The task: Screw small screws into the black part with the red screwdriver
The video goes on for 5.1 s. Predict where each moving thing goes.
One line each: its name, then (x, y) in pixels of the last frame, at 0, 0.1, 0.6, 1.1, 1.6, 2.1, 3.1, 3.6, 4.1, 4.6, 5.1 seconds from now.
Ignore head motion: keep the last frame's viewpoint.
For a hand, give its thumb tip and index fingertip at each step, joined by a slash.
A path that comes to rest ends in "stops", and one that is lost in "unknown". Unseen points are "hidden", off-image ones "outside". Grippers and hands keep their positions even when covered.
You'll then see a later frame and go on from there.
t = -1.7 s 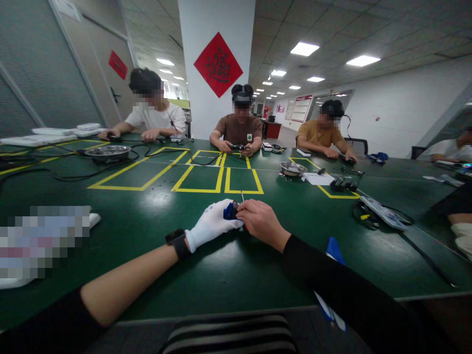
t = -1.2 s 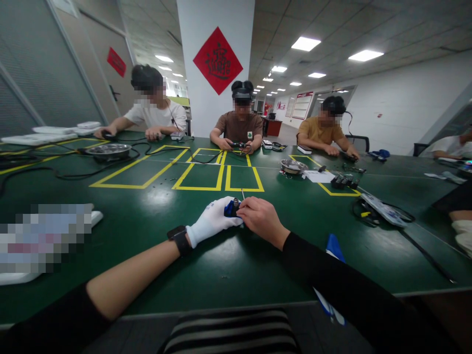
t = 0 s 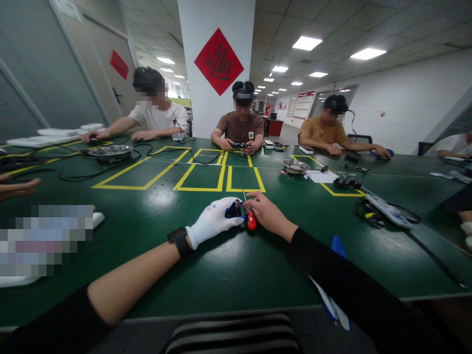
red and black screwdriver: (249, 215) (249, 215) (252, 218) (282, 187) (282, 195) (271, 199) stops
left hand: (244, 220)/(243, 206) (242, 214)/(243, 204) (242, 221)/(243, 203) (246, 218)/(245, 206) (246, 218)/(246, 213) stops
right hand: (253, 208)/(244, 208) (253, 213)/(242, 212) (253, 216)/(246, 219) (269, 194)/(273, 185) (266, 202)/(268, 193) (258, 209)/(258, 197) stops

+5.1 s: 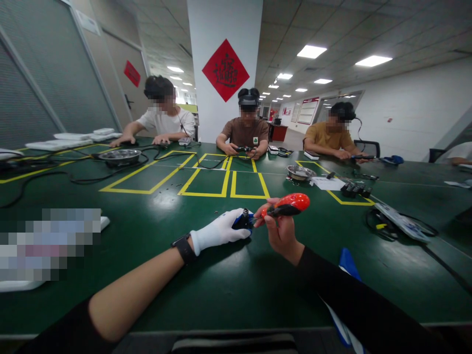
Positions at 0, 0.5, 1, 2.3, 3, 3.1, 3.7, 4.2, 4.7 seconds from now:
red and black screwdriver: (280, 207) (278, 207) (274, 199) (280, 195) (274, 188) (274, 187) (284, 195) (283, 195) (283, 201)
right hand: (264, 216)/(265, 207) (264, 216)/(264, 207) (263, 207)/(265, 196) (270, 202)/(271, 190) (268, 199)/(265, 191) (267, 199)/(264, 193) (268, 201)/(271, 189) (272, 200)/(273, 190) (270, 206)/(270, 194)

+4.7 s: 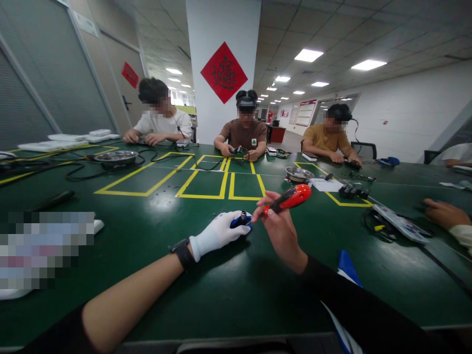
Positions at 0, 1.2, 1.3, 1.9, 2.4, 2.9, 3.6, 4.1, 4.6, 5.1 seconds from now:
right hand: (269, 209)/(268, 196) (271, 205)/(271, 199) (267, 206)/(267, 195) (267, 207)/(266, 193) (268, 207)/(266, 193) (271, 205)/(272, 190) (273, 205)/(269, 193) (276, 203)/(277, 189) (272, 204)/(275, 199) (268, 207)/(269, 201)

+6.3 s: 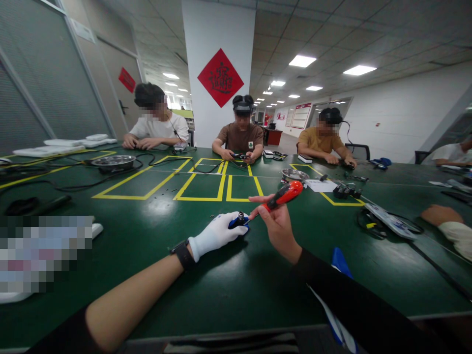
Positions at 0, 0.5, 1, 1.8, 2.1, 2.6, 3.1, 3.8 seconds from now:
left hand: (248, 227)/(244, 228) (248, 228)/(246, 228) (248, 227)/(244, 230) (248, 228)/(244, 229) (247, 228)/(246, 229) (247, 227)/(247, 225) (247, 227)/(248, 223) (245, 232)/(247, 205)
right hand: (261, 206)/(264, 200) (262, 207)/(263, 199) (257, 211)/(254, 207) (262, 207)/(259, 203) (264, 208)/(260, 203) (262, 204)/(268, 194) (271, 200)/(272, 194) (286, 195)/(276, 205)

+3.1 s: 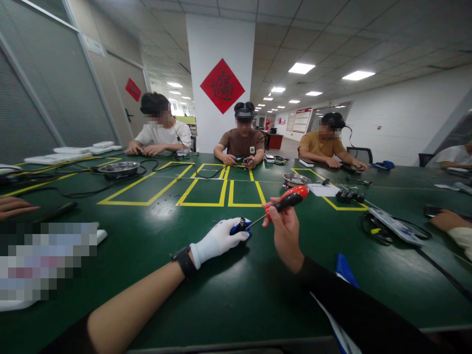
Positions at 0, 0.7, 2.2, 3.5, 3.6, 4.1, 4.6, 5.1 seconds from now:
red and black screwdriver: (280, 206) (282, 214) (288, 211) (260, 214) (257, 216) (252, 218) (251, 217) (257, 216)
left hand: (249, 234)/(250, 229) (246, 239)/(248, 211) (186, 194)/(202, 208) (188, 192)/(215, 198) (191, 193)/(217, 200) (200, 193)/(220, 201) (211, 196)/(227, 204) (216, 199)/(224, 203)
right hand: (272, 207)/(273, 201) (287, 201)/(277, 211) (294, 203)/(287, 208) (260, 210)/(258, 209) (258, 211)/(256, 210) (253, 216)/(250, 213) (253, 217)/(250, 213) (259, 212)/(254, 211)

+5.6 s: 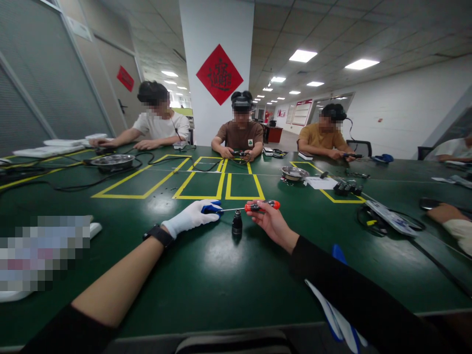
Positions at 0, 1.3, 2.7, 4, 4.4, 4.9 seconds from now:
left hand: (217, 220)/(221, 209) (219, 218)/(219, 216) (214, 200)/(213, 198) (241, 228)/(237, 239) (240, 218)/(237, 229) (233, 211)/(237, 230)
right hand: (258, 202)/(253, 202) (260, 201)/(255, 201) (262, 224)/(248, 219) (243, 234)/(240, 230) (244, 228)/(239, 223) (243, 220)/(241, 220)

